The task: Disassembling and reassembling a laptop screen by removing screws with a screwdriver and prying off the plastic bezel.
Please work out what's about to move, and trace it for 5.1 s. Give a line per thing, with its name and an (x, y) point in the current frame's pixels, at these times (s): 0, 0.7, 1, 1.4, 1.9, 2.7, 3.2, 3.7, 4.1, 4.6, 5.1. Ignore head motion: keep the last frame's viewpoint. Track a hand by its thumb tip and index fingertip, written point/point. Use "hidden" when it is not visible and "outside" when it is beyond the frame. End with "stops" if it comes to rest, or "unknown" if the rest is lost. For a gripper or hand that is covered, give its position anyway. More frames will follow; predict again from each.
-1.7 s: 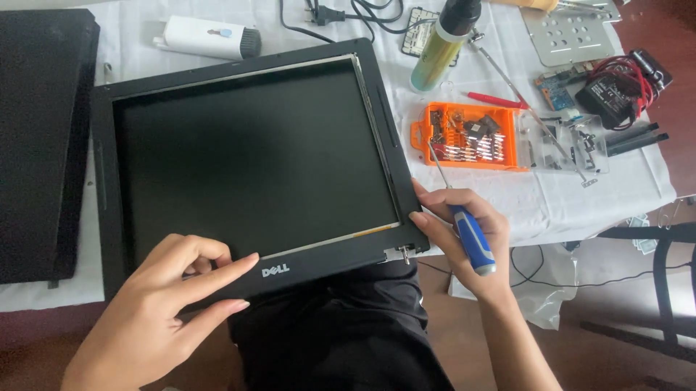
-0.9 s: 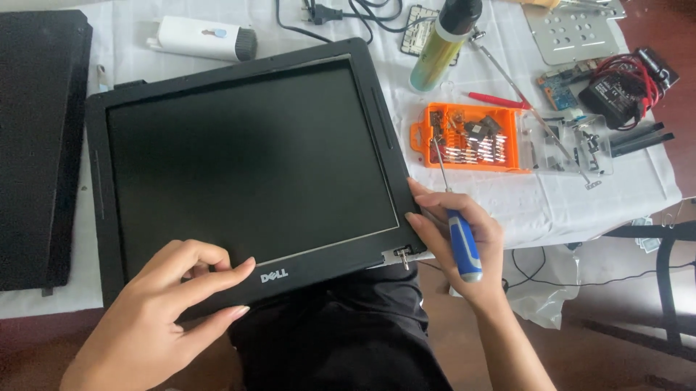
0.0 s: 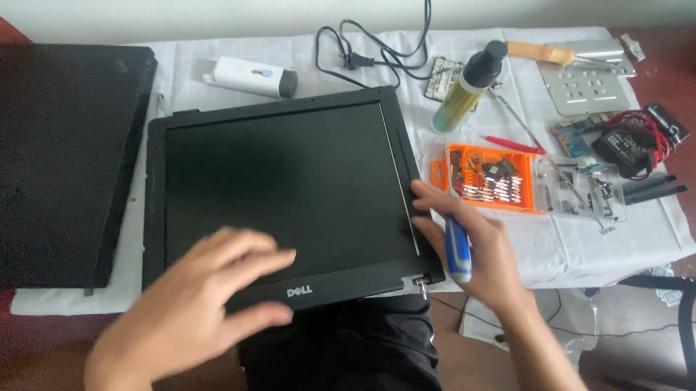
blue-handled screwdriver: (457, 240) (405, 149) (408, 142) (413, 132) (415, 131) (418, 134) (412, 146) (437, 223) (434, 221) (453, 240) (441, 260)
left hand: (288, 311)/(296, 253) (365, 99)/(368, 92) (360, 93)/(366, 87) (378, 88)/(380, 82) (389, 90)/(392, 86) (390, 90)/(394, 86) (390, 93)/(387, 91) (391, 94)/(388, 91) (407, 134)/(401, 95) (417, 158)/(402, 140) (419, 165)/(414, 160)
right hand: (417, 222)/(417, 202) (388, 138)/(388, 133) (385, 135)/(386, 123) (386, 129)/(397, 117) (387, 130)/(403, 120) (395, 129)/(408, 124) (393, 136)/(412, 139) (411, 204)/(419, 180) (410, 206)/(409, 177) (403, 243)/(446, 233) (415, 238)/(438, 244)

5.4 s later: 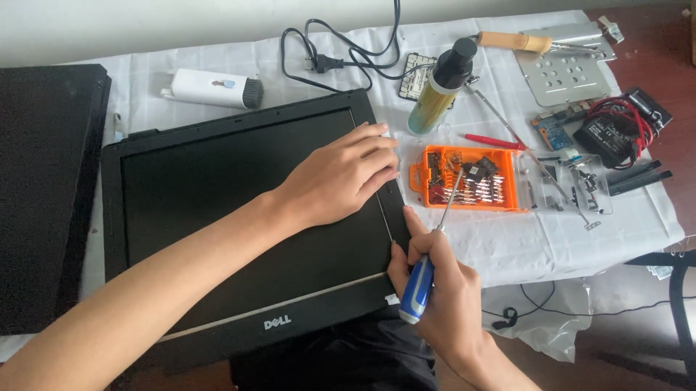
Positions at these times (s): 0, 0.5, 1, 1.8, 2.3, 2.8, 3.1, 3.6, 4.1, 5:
blue-handled screwdriver: (421, 277) (418, 273) (423, 275) (425, 272) (425, 265) (418, 260) (418, 261) (419, 248) (420, 249) (428, 233)
black Dell screen bezel: (277, 323) (278, 319) (284, 313) (270, 319) (274, 318) (275, 315) (278, 314) (285, 305) (276, 311) (282, 312)
left hand: (394, 175)/(388, 171) (381, 182)/(386, 158) (129, 218)/(91, 204) (117, 221)/(97, 228) (122, 220)/(106, 214) (124, 224)/(102, 214) (118, 236)/(105, 212) (111, 239)/(128, 227) (121, 307)/(119, 341) (111, 148)/(106, 142)
right hand: (395, 252)/(419, 263) (394, 250)/(416, 250) (400, 242)/(420, 252) (392, 246)/(422, 264) (392, 251)/(419, 257) (389, 245)/(413, 247) (388, 243)/(408, 245) (390, 231)/(407, 233) (390, 224)/(407, 230) (392, 212)/(424, 215)

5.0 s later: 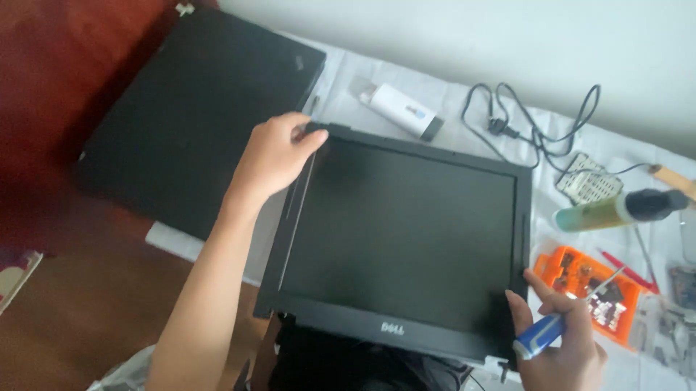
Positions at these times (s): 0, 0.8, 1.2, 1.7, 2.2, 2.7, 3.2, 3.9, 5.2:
blue-handled screwdriver: (546, 329) (525, 176) (561, 159) (579, 152) (574, 152) (574, 160) (590, 164) (571, 168) (572, 168)
black Dell screen bezel: (393, 329) (415, 128) (410, 123) (402, 120) (438, 120) (443, 300) (457, 318) (449, 322) (454, 318)
laptop LCD panel: (405, 230) (402, 209) (399, 197) (393, 199) (419, 200) (425, 215) stops
left hand: (321, 134)/(307, 120) (321, 120)/(317, 110) (291, 125)/(285, 105) (263, 116)/(264, 112) (366, 132)/(356, 103) (462, 137)/(467, 122) (465, 147)/(468, 132) (460, 145)/(478, 129) (467, 137)/(479, 127)
right hand: (515, 293)/(549, 313) (500, 162)/(514, 152) (534, 137)/(552, 140) (552, 135)/(570, 136) (548, 135)/(564, 143) (551, 141)/(563, 150) (580, 137)/(569, 153) (538, 150)/(563, 158) (535, 148)/(561, 157)

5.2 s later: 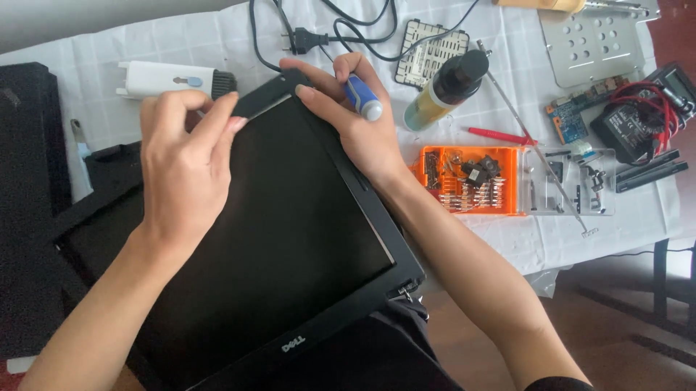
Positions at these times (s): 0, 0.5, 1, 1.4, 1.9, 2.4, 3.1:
blue-handled screwdriver: (360, 93) (358, 96) (351, 93) (353, 86) (357, 89) (357, 87) (382, 180)
black Dell screen bezel: (293, 343) (285, 346) (270, 349) (297, 316) (270, 342) (271, 343) (209, 325)
laptop LCD panel: (234, 239) (234, 241) (221, 253) (215, 246) (220, 251) (224, 246) (182, 217)
left hand: (234, 112)/(236, 93) (243, 116)/(243, 95) (255, 104)/(261, 90) (254, 110)/(253, 88) (261, 104)/(260, 90) (273, 83)/(276, 80) (279, 60)/(281, 59)
right hand: (306, 90)/(341, 86) (306, 95)/(340, 86) (295, 99)/(333, 83) (304, 74)/(330, 71) (308, 85)/(331, 76) (309, 83)/(334, 75) (331, 156)/(366, 170)

